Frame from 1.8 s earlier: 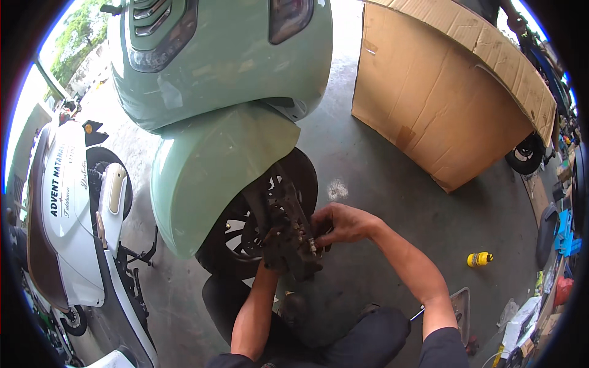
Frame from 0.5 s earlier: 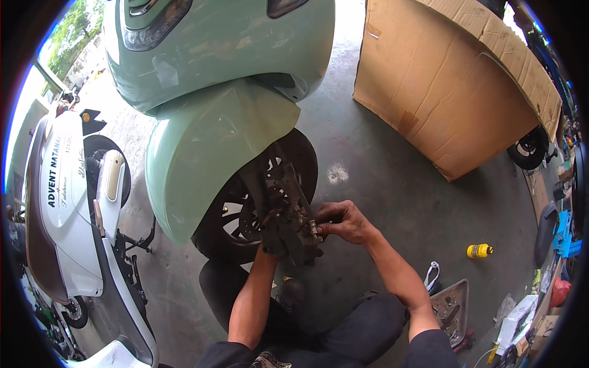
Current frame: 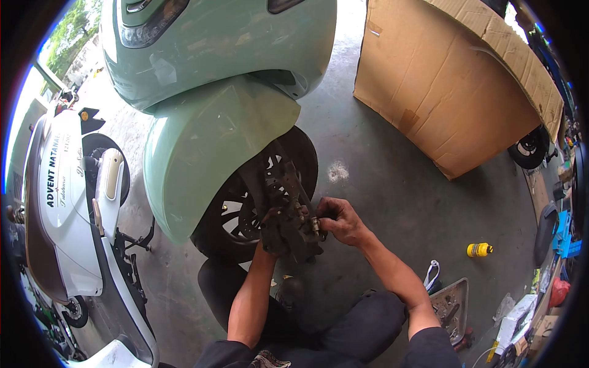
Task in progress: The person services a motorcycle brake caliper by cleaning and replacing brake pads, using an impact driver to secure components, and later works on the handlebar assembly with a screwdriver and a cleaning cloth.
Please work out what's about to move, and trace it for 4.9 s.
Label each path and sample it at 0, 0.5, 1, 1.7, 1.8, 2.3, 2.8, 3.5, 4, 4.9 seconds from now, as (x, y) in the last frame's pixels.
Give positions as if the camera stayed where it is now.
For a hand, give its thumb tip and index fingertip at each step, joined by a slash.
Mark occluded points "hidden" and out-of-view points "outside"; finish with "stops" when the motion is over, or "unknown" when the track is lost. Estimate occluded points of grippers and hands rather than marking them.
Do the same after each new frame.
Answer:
dark brake caliper: (294, 234) (304, 215) (314, 204) (289, 185) (286, 182) (273, 183) hidden hidden hidden hidden
left hand: (277, 211)/(293, 206) (278, 201)/(299, 197) (285, 203)/(293, 198) (264, 174)/(275, 172) (260, 173)/(271, 171) (250, 173)/(258, 171) (314, 191)/(312, 194) (364, 190)/(358, 191) (354, 175)/(349, 178) (391, 277)/(377, 268)
right hand: (319, 223)/(317, 219) (326, 212)/(325, 204) (322, 213)/(326, 194) (423, 341)/(425, 341) (422, 340)/(423, 340) (428, 326)/(430, 328) (432, 348)/(433, 348) outside outside outside

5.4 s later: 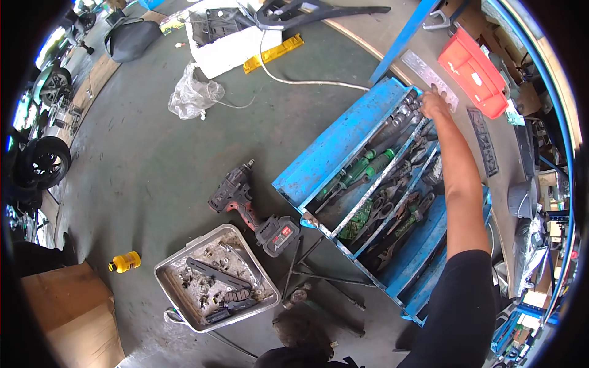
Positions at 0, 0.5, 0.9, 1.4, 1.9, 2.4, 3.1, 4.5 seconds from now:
red and black cordless impact driver: (248, 211) (248, 211) (248, 211) (255, 191) (252, 142) (147, 317) outside outside
right hand: (425, 109)/(422, 96) (429, 97)/(429, 84) (347, 132)/(352, 117) (235, 192)/(238, 169) (234, 151)/(240, 149) (165, 333)/(158, 313) outside outside

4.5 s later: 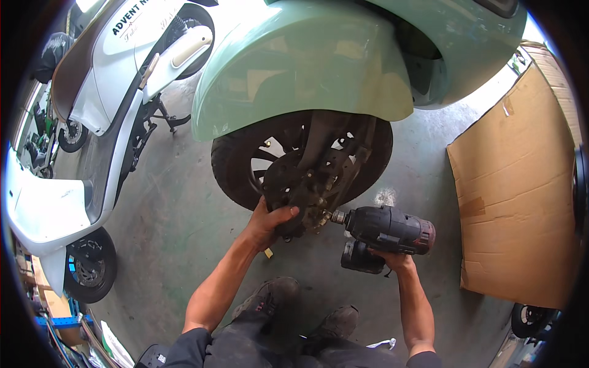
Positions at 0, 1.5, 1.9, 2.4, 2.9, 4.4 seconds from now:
dark brake caliper: (299, 207) (283, 209) (290, 206) (293, 203) (295, 205) (344, 218)
red and black cordless impact driver: (385, 238) (385, 229) (374, 243) (379, 234) (381, 232) (408, 284)
left hand: (295, 208)/(301, 184) (280, 199)/(303, 191) (292, 212)/(300, 182) (291, 211)/(302, 182) (294, 211)/(303, 184) (308, 200)/(356, 209)
right hand: (367, 248)/(376, 230) (377, 229)/(374, 213) (367, 247)/(362, 237) (369, 240)/(367, 227) (367, 246)/(368, 229) (379, 246)/(387, 229)

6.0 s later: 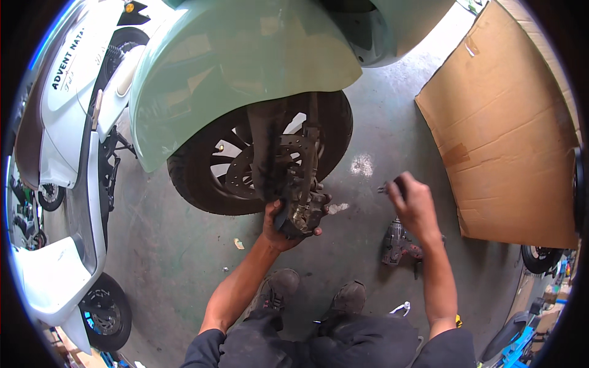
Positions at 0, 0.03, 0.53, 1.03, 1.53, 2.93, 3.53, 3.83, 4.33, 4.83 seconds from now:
dark brake caliper: (302, 213) (303, 213) (250, 195) (277, 180) hidden (295, 189) (310, 198) (311, 204) (318, 205) (321, 203)
black syringe with hose: hidden hidden hidden hidden (365, 353) (365, 353) (399, 330) (425, 307) (373, 211) (361, 201)
left hand: (276, 199)/(317, 184) (277, 198)/(318, 184) (231, 191)/(248, 174) (267, 169)/(283, 164) unknown
right hand: (392, 188)/(402, 191) (385, 192)/(396, 193) (369, 252)/(378, 243) (383, 328)/(385, 326) outside (350, 367)/(358, 367) outside/(409, 360) (438, 323)/(438, 322) (362, 219)/(362, 210) (346, 203)/(346, 195)

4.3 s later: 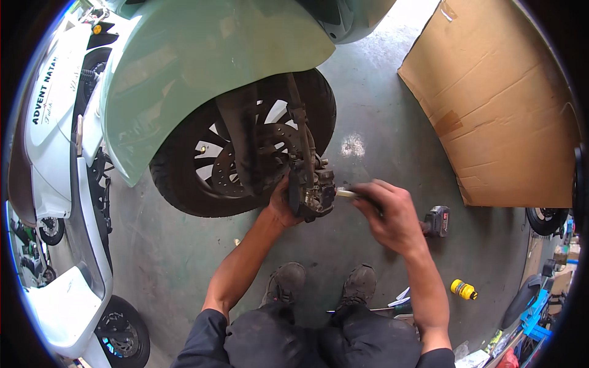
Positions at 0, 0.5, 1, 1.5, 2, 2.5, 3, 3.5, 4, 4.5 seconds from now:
dark brake caliper: (311, 192) (313, 190) (313, 188) (311, 186) (318, 154) (319, 146) (318, 146) (315, 155) (317, 164) (319, 179)
black syringe with hose: (368, 191) (355, 182) (402, 193) (398, 179) (348, 145) (351, 141) (370, 187) (331, 236) (347, 233) (421, 134)
left hand: (287, 167)/(321, 161) (286, 165)/(320, 158) (288, 165)/(315, 157) (286, 162)/(312, 156) (293, 152)/(320, 149) (307, 157)/(320, 156) (316, 157)/(316, 149) (316, 167)/(315, 155) (317, 171)/(323, 154) (306, 184)/(328, 159)
right hand: (358, 201)/(356, 192) (339, 186)/(338, 178) (342, 189)/(336, 179) (341, 183)/(333, 174) (346, 145)/(338, 137) (348, 133)/(341, 125) (381, 149)/(377, 137) (368, 225)/(370, 219) (370, 259)/(366, 258) (372, 172)/(375, 161)

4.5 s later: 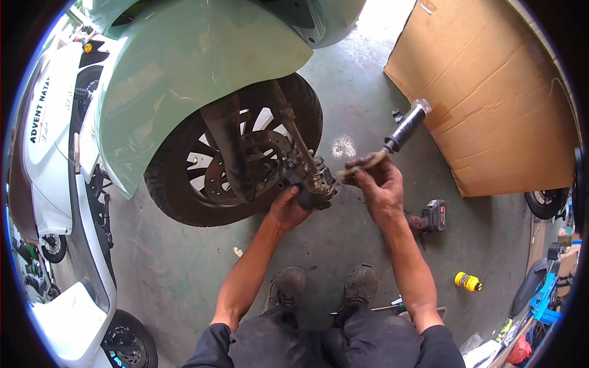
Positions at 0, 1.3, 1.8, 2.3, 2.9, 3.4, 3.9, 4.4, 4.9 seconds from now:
dark brake caliper: (308, 182) (309, 186) (309, 187) (306, 185) (302, 178) (300, 160) stops
black syringe with hose: (406, 129) (388, 124) (385, 119) (376, 113) (381, 122) (342, 123) (332, 133) (328, 137) (336, 137)
left hand: (296, 188)/(317, 162) (291, 191)/(317, 166) (290, 191)/(316, 168) (290, 189)/(313, 169) (294, 182)/(309, 164) (302, 164)/(307, 152) (306, 165)/(305, 152) (311, 168)/(304, 151) (311, 169)/(304, 153)
right hand: (359, 171)/(362, 160) (327, 170)/(336, 161) (325, 169)/(333, 158) (323, 170)/(328, 158) (326, 163)/(332, 154) (326, 134)/(325, 131) (327, 133)/(326, 136) (328, 126)/(321, 132) (325, 140)/(324, 138)

